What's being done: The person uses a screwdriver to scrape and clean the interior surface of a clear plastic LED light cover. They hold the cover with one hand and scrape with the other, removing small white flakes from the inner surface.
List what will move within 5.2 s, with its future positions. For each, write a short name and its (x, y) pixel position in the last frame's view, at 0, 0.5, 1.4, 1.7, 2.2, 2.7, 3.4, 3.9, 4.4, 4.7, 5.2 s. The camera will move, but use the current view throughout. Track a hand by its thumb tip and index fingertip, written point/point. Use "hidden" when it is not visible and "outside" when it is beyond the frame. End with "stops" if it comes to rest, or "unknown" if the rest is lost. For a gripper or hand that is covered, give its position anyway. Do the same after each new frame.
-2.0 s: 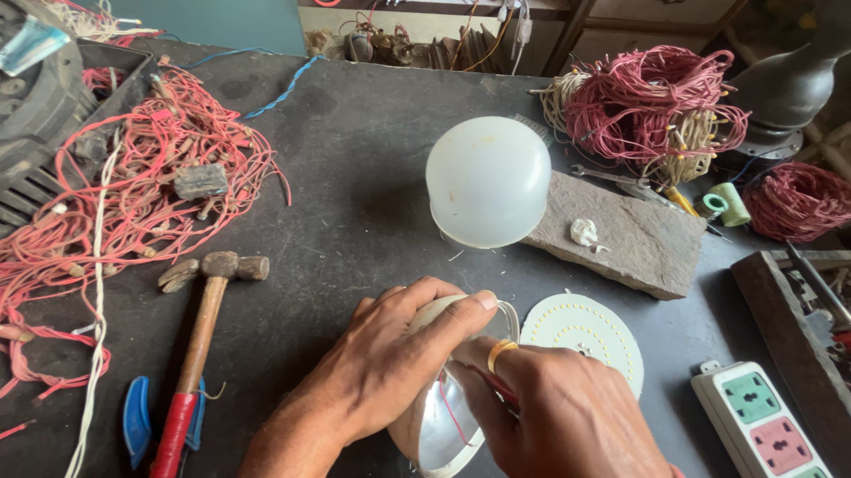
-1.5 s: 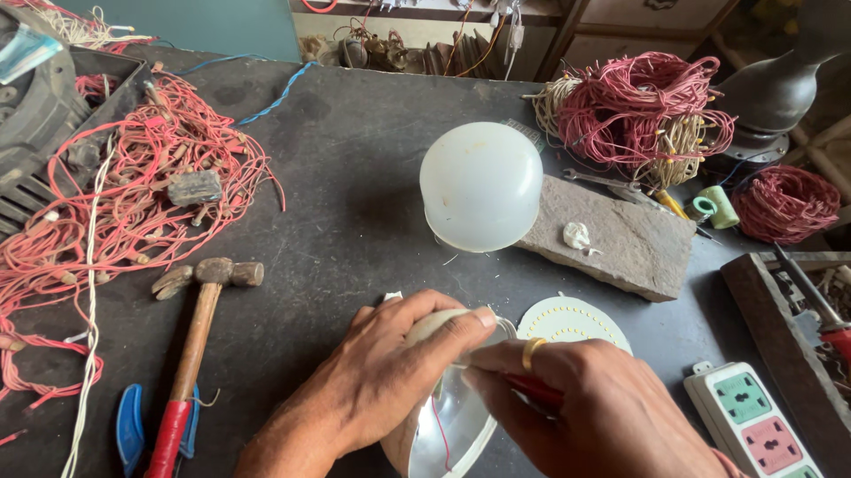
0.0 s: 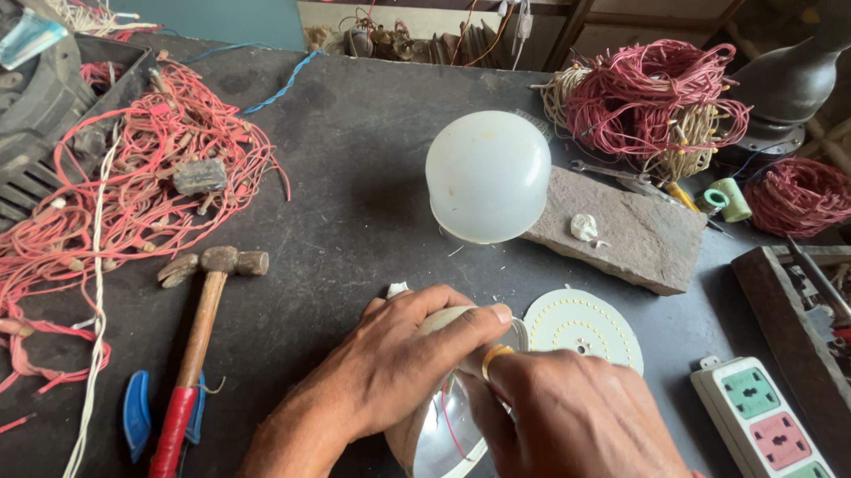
white LED bulb housing with silver interior: (447, 401) (452, 398) (444, 395) (443, 396) (442, 394) (444, 397) (417, 341) (430, 346) (430, 328) (410, 322) (419, 307)
red-handled screwdriver: (500, 396) (523, 410) (530, 405) (534, 403) (514, 400) (540, 377) (475, 380) (515, 367) (589, 307) (568, 331) (539, 367)
left hand: (491, 327)/(493, 308) (474, 337)/(461, 336) (482, 327)/(454, 315) (493, 351)/(510, 313) (474, 325)/(464, 315) (494, 319)/(462, 328) (411, 257)/(393, 286) (441, 285)/(419, 278) (394, 246)/(395, 278) (365, 233)/(437, 242) (287, 256)/(406, 247)
right hand: (497, 412)/(512, 405) (516, 426)/(492, 386) (496, 408)/(475, 368) (489, 391)/(487, 349) (493, 408)/(476, 381) (504, 393)/(487, 373) (457, 387)/(451, 360) (480, 367)/(490, 349) (581, 308)/(574, 282) (500, 378)/(497, 325) (490, 328)/(491, 307)

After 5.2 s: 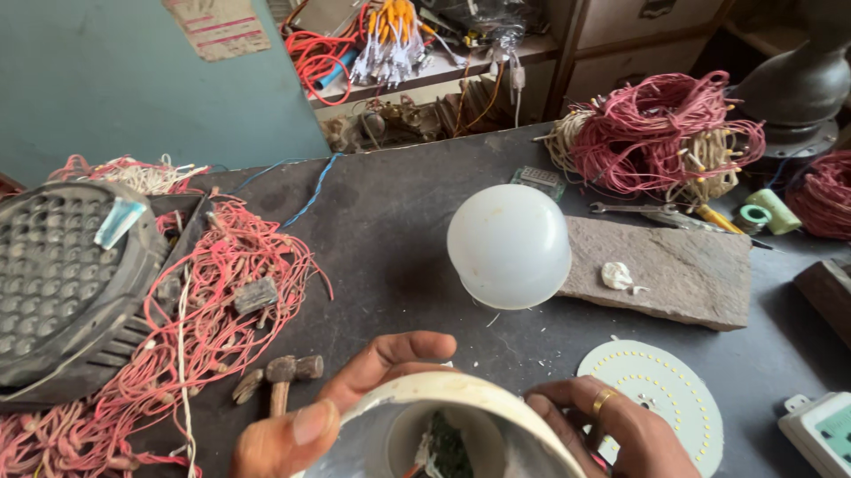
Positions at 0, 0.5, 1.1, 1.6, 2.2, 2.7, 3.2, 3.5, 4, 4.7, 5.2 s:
white LED bulb housing with silver interior: (445, 438) (433, 461) (471, 473) outside outside outside (469, 472) (466, 474) (466, 471) (469, 464) (479, 469)
red-handled screwdriver: (594, 451) (562, 456) stops
left hand: (309, 423)/(424, 365) (394, 446)/(382, 360) (442, 404)/(448, 398) (479, 474)/(504, 412) (456, 435)/(447, 418) (467, 412)/(439, 439) (462, 417)/(458, 438) (463, 410)/(445, 441) (448, 433)/(458, 431) (453, 412)/(447, 429) (465, 432)/(467, 430)
right hand: (530, 419)/(527, 393) outside/(522, 464) outside outside/(489, 436) outside/(478, 453) outside/(471, 460) outside/(469, 450) outside/(466, 450) (459, 475)/(469, 422) outside/(467, 451) outside/(482, 436)

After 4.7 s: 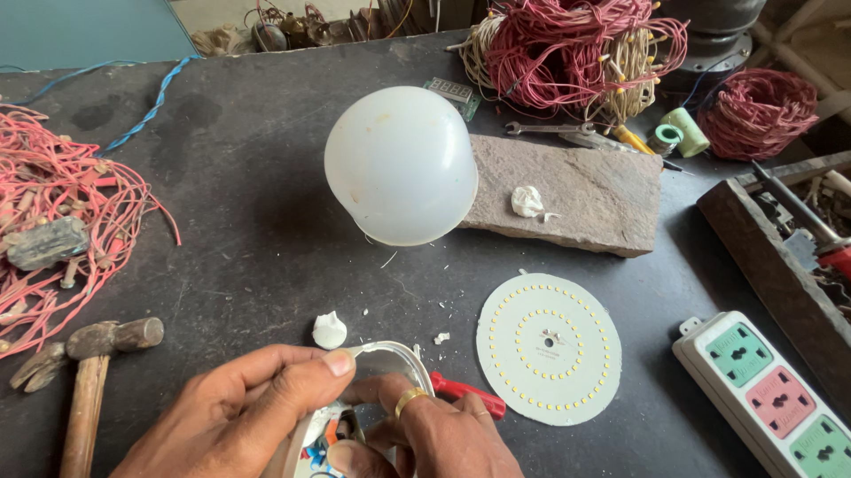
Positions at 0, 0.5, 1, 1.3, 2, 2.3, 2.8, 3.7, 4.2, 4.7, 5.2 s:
white LED bulb housing with silver interior: (355, 421) (367, 425) (351, 429) (358, 435) (350, 452) (343, 449) (339, 448) (340, 443) (338, 440) (341, 435) (341, 428)
left hand: (332, 364)/(334, 381) (347, 386)/(359, 380) (346, 442)/(381, 372) (352, 448)/(386, 364) (354, 349)/(349, 399) (353, 345)/(351, 387) (334, 350)/(320, 404) (321, 390)/(364, 337) (325, 454)/(354, 343) (316, 436)/(360, 353) (328, 456)/(354, 348)
right hand: (343, 457)/(357, 404) (344, 452)/(372, 388) (376, 440)/(361, 409) (362, 452)/(344, 400) (338, 455)/(317, 430) (327, 459)/(307, 443) (371, 445)/(367, 443) (353, 435)/(349, 420) (364, 433)/(364, 423) (350, 441)/(359, 428) (356, 434)/(362, 420)

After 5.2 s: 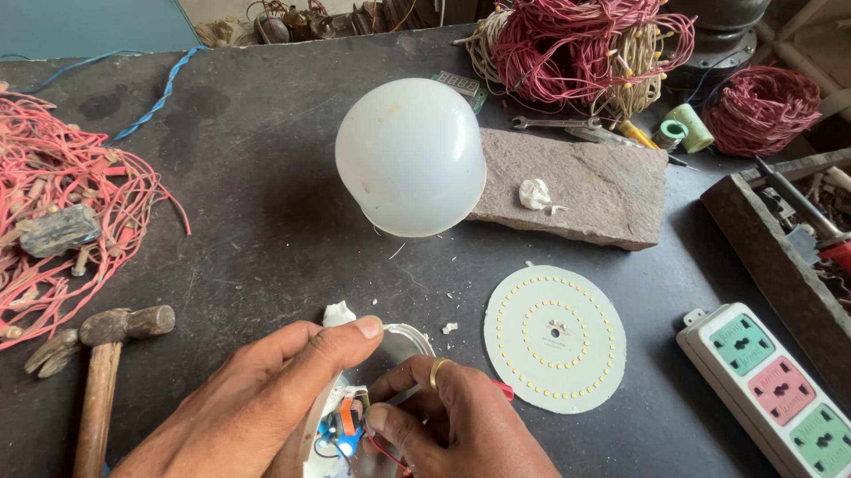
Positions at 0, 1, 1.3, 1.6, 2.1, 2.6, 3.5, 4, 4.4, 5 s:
left hand: (339, 437)/(365, 331) (325, 422)/(371, 327) (335, 386)/(376, 311) (335, 338)/(366, 319) (340, 358)/(376, 296) (337, 346)/(371, 303) (340, 328)/(370, 308) (326, 396)/(365, 319) (342, 416)/(367, 297) (338, 441)/(345, 311)
right hand: (368, 415)/(372, 402) (366, 414)/(373, 401) (363, 410)/(366, 398) (364, 410)/(367, 398) (360, 409)/(366, 397) (362, 411)/(362, 396) (357, 412)/(361, 408) (377, 432)/(365, 414) (341, 424)/(350, 385) (352, 418)/(355, 381)

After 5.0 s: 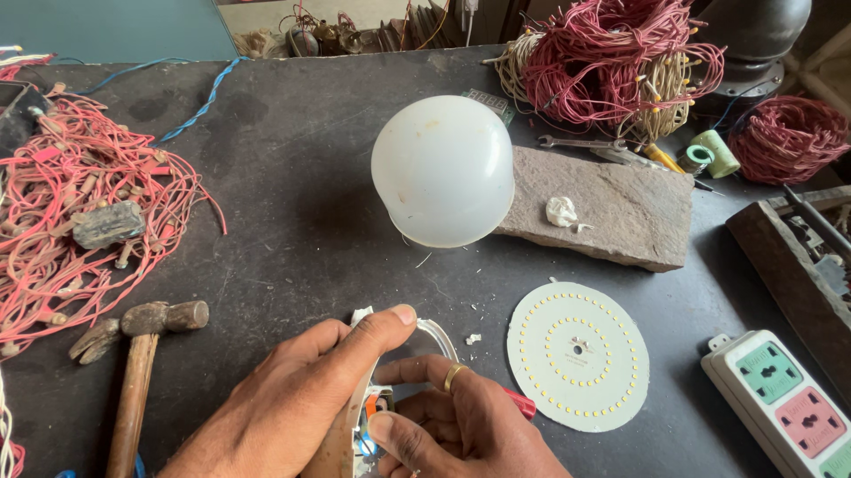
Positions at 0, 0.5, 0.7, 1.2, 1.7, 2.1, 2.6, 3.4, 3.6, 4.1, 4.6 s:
white LED bulb housing with silver interior: (382, 405) (355, 408) (350, 417) (358, 431) (375, 452) (372, 455) (383, 466) (391, 457) (394, 441) stops
red-handled screwdriver: (519, 402) (519, 402) (471, 407) outside (442, 462) outside outside outside outside (481, 449) (482, 453)
left hand: (376, 439)/(385, 316) (361, 335)/(343, 347) (340, 340)/(352, 347) (350, 345)/(369, 300) (372, 279)/(370, 404) (370, 270)/(383, 394) (388, 284)/(381, 412) (380, 260)/(377, 366) (391, 279)/(375, 407) (435, 350)/(383, 434) (441, 353)/(401, 434)
right hand: (386, 418)/(384, 384) (496, 404)/(505, 383) (473, 410)/(471, 380) (412, 425)/(408, 362) (431, 454)/(419, 418) (417, 461)/(410, 429) (446, 468)/(436, 436) (434, 463)/(426, 433) (443, 450)/(422, 414) (458, 439)/(443, 408) (440, 444)/(421, 418)

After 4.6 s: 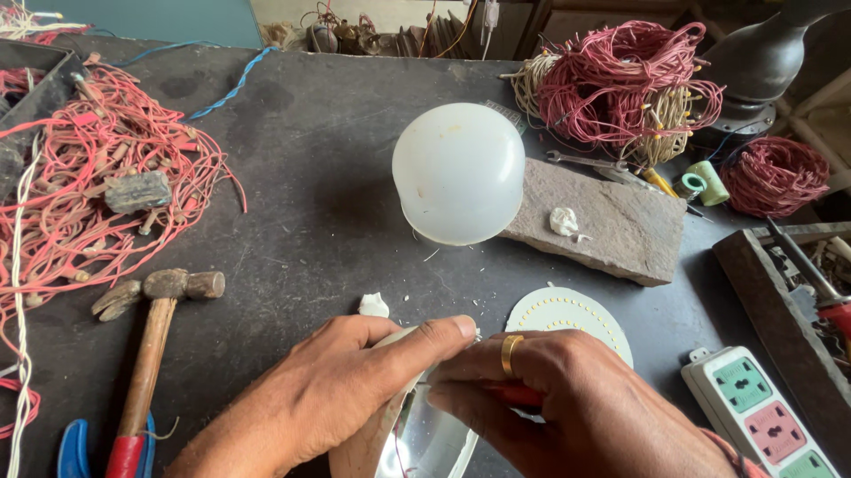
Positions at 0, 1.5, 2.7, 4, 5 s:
white LED bulb housing with silver interior: (410, 412) (406, 414) (410, 425) (397, 380) (413, 395)
red-handled screwdriver: (509, 392) (506, 391) (504, 393) (505, 348) (507, 349)
left hand: (457, 334)/(411, 407) (455, 339)/(400, 411) (466, 335)/(408, 419) (423, 290)/(422, 298) (428, 297)/(440, 313)
right hand: (452, 412)/(434, 391) (460, 423)/(437, 402) (457, 430)/(440, 418) (460, 364)/(453, 340) (464, 367)/(453, 343)

